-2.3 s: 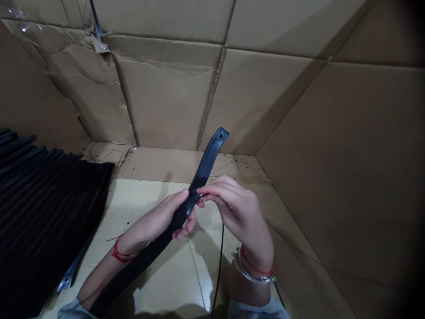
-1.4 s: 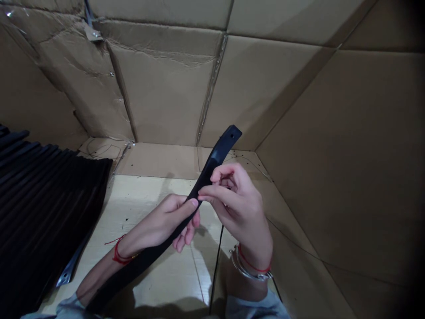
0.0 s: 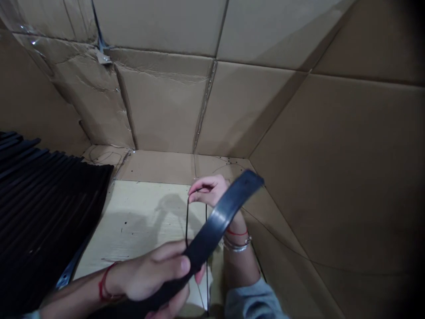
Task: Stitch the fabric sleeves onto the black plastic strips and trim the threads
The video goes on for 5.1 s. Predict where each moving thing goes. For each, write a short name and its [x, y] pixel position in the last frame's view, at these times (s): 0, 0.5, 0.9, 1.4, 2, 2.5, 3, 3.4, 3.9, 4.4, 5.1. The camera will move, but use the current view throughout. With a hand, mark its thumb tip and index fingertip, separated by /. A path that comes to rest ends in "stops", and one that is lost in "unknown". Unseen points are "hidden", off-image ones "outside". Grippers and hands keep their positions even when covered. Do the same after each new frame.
curved black plastic strip: [193, 259] [141, 239] [159, 257] [163, 244] [155, 267] [156, 277] [163, 250] [156, 263] [161, 270] [160, 272] [172, 257]
thin dark cord: [188, 213] [189, 265] [184, 280] [190, 297] [181, 302] [185, 317] [188, 306] outside [193, 304] [193, 304] outside
left hand: [189, 258]/[198, 282] [155, 209]/[159, 218] [172, 226]/[175, 236] [171, 232]/[172, 242] [164, 235]/[170, 262] [164, 247]/[166, 285] [174, 243]/[175, 260] [167, 241]/[171, 259] [173, 235]/[181, 255] [172, 243]/[172, 238] [166, 255]/[175, 260]
right hand: [185, 197]/[190, 197] [191, 266]/[209, 282] [186, 242]/[185, 217] [173, 238]/[175, 250] [172, 243]/[174, 250] [168, 261]/[170, 241] [172, 241]/[174, 251] [176, 242]/[174, 245] [176, 234]/[175, 237] [179, 235]/[179, 251] [178, 242]/[174, 256]

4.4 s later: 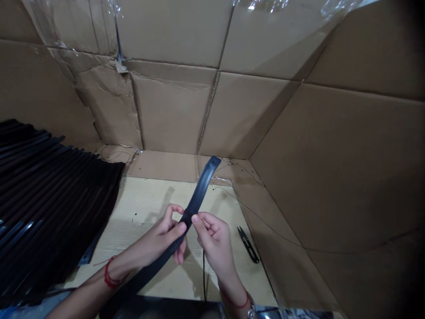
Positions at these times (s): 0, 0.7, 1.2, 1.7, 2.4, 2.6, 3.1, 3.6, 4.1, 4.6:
curved black plastic strip: [176, 243] [184, 233] [181, 233] [183, 225] [172, 236] [169, 234] [171, 234] [175, 231] [175, 240] [178, 240]
thin dark cord: [204, 264] [203, 287] [202, 277] [199, 288] [194, 272] [195, 276] [197, 275] [198, 274] [199, 273] [199, 268]
left hand: [185, 221]/[184, 220] [178, 233]/[186, 237] [189, 238]/[182, 218] [181, 233]/[182, 241] [180, 212]/[183, 219] [180, 208]/[181, 224] [174, 212]/[172, 236] [179, 209]/[173, 236] [178, 212]/[183, 246] [182, 219]/[187, 240]
right hand: [191, 213]/[191, 228] [190, 219]/[186, 232] [192, 217]/[192, 233] [189, 222]/[187, 234] [184, 214]/[180, 221] [183, 215]/[181, 220] [182, 216]/[179, 219] [186, 216]/[185, 219] [187, 216]/[186, 224] [196, 219]/[191, 223]

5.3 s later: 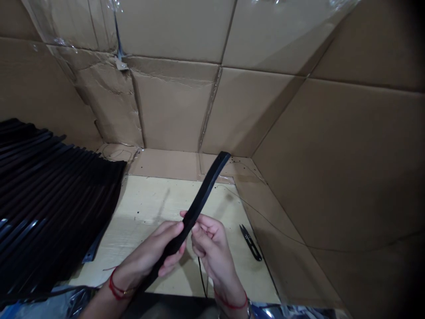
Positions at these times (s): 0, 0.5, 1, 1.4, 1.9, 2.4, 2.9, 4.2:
curved black plastic strip: [175, 244] [178, 226] [179, 225] [177, 240] [183, 235] [184, 226] [175, 241] [177, 239]
thin dark cord: [201, 270] [204, 291] [203, 265] [206, 272] [207, 286] [203, 269] stops
left hand: [182, 220]/[186, 248] [183, 224]/[186, 236] [189, 218]/[192, 221] [183, 216]/[191, 235] [187, 216]/[187, 229] [190, 221]/[193, 227] [182, 213]/[188, 226] [184, 213]/[186, 236]
right hand: [188, 221]/[182, 220] [189, 217]/[185, 221] [188, 213]/[185, 204] [191, 217]/[190, 215] [193, 215]/[190, 217] [192, 217]/[187, 219] [190, 224]/[180, 213] [186, 221]/[183, 212]

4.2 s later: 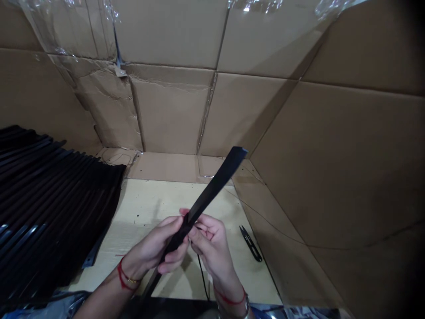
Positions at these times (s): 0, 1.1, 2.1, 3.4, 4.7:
curved black plastic strip: [176, 240] [185, 240] [185, 227] [177, 236] [184, 230]
thin dark cord: [201, 269] [209, 300] [203, 273] [204, 266] [209, 287]
left hand: [183, 214]/[186, 236] [190, 217]/[192, 242] [188, 231]/[189, 230] [184, 215]/[190, 235] [186, 220]/[188, 228]
right hand: [185, 222]/[182, 213] [197, 217]/[190, 225] [191, 217]/[189, 212] [188, 216]/[187, 218] [192, 217]/[187, 220]

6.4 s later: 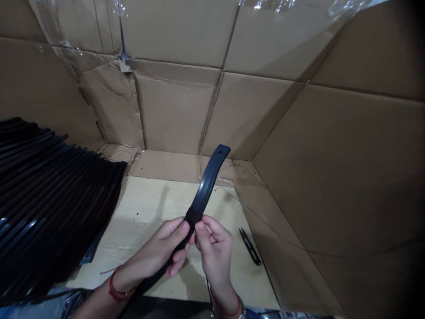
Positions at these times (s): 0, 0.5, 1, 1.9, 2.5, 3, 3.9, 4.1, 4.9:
curved black plastic strip: [182, 241] [185, 226] [174, 241] [180, 233] [180, 239] [186, 231] [176, 240] [182, 229] [184, 228]
thin dark cord: [209, 287] [207, 279] [203, 279] [206, 281] [209, 272] [208, 271] [206, 268] [211, 293] [214, 299]
left hand: [188, 220]/[191, 240] [188, 229]/[188, 223] [182, 216]/[186, 236] [187, 220]/[188, 239] [189, 216]/[191, 238] [193, 228]/[191, 216] [186, 217]/[197, 219] [193, 224]/[193, 228] [189, 218]/[191, 235]
right hand: [195, 220]/[188, 223] [188, 219]/[182, 218] [192, 220]/[183, 220] [189, 219]/[185, 224] [192, 222]/[187, 232] [193, 218]/[188, 216] [190, 224]/[183, 218] [187, 219]/[183, 222] [186, 223]/[182, 231]

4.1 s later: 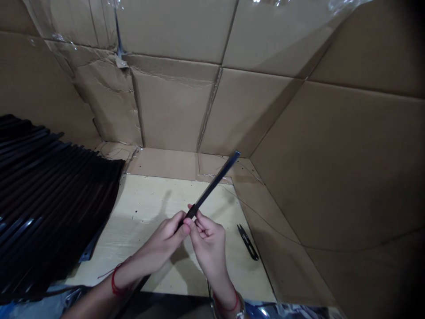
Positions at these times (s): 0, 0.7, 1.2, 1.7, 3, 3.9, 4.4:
curved black plastic strip: [181, 226] [182, 225] [149, 218] [147, 219] [163, 236] [175, 230] [180, 229]
thin dark cord: [209, 288] [212, 293] [213, 251] hidden [193, 265] [202, 264] [204, 280]
left hand: [191, 221]/[191, 225] [188, 215]/[189, 231] [148, 193]/[154, 217] [151, 183]/[158, 211] [162, 207]/[178, 235] [191, 223]/[189, 218] [184, 212]/[186, 228]
right hand: [185, 216]/[181, 219] [184, 220]/[180, 228] [237, 255]/[240, 282] unknown

